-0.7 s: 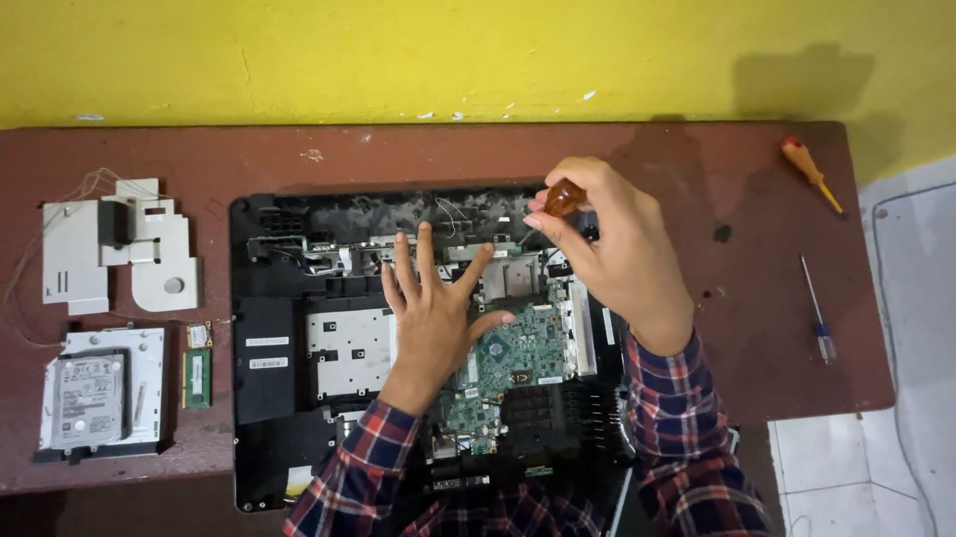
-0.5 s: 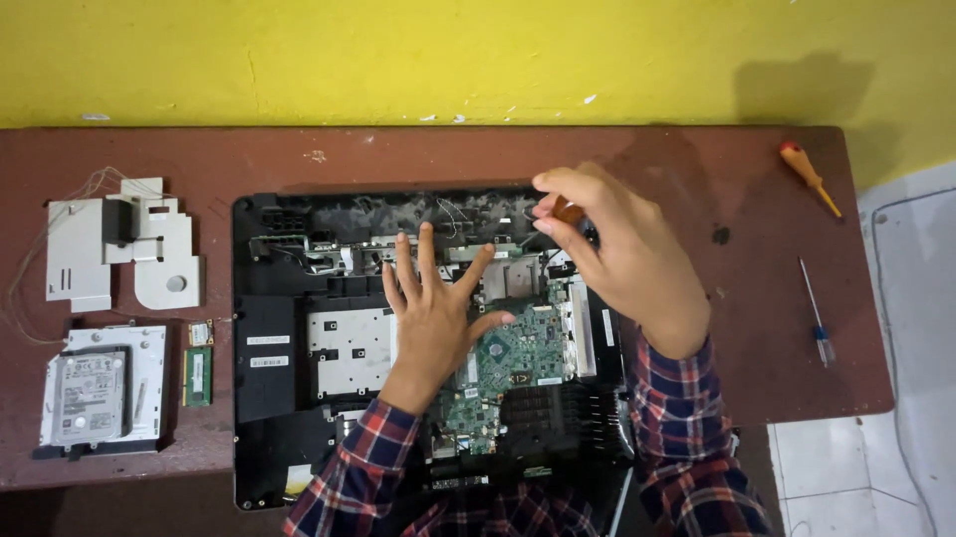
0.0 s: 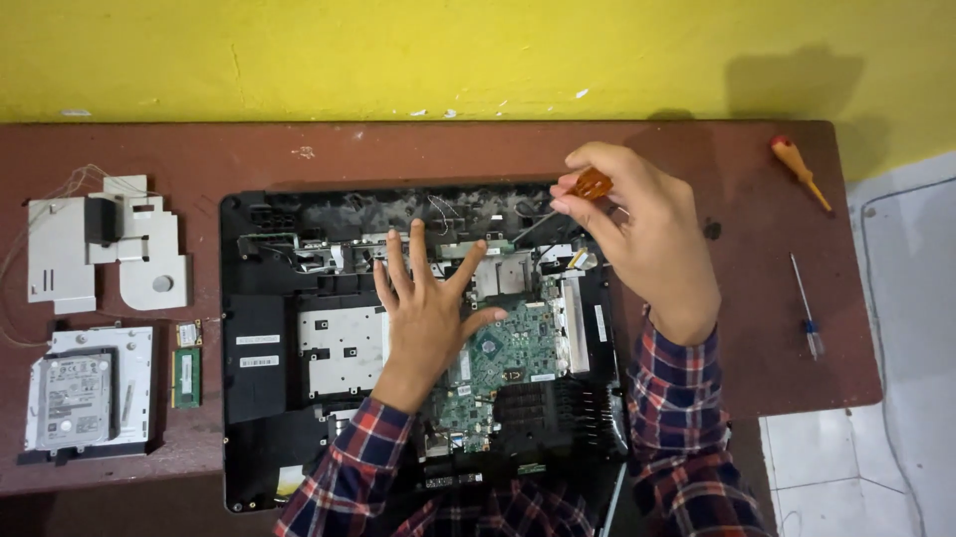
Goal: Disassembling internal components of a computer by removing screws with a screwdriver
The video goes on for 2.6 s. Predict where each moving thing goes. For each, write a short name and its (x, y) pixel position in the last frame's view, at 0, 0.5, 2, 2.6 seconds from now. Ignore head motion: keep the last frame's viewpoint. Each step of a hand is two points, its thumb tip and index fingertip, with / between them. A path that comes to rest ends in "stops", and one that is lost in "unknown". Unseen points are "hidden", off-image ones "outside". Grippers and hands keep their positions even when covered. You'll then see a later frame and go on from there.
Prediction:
long screwdriver with translucent orange handle: (574, 198) (763, 271) (602, 284) (602, 284)
right hand: (557, 202)/(569, 164) (741, 272)/(775, 300) (547, 220)/(535, 190) (514, 281)/(515, 276)

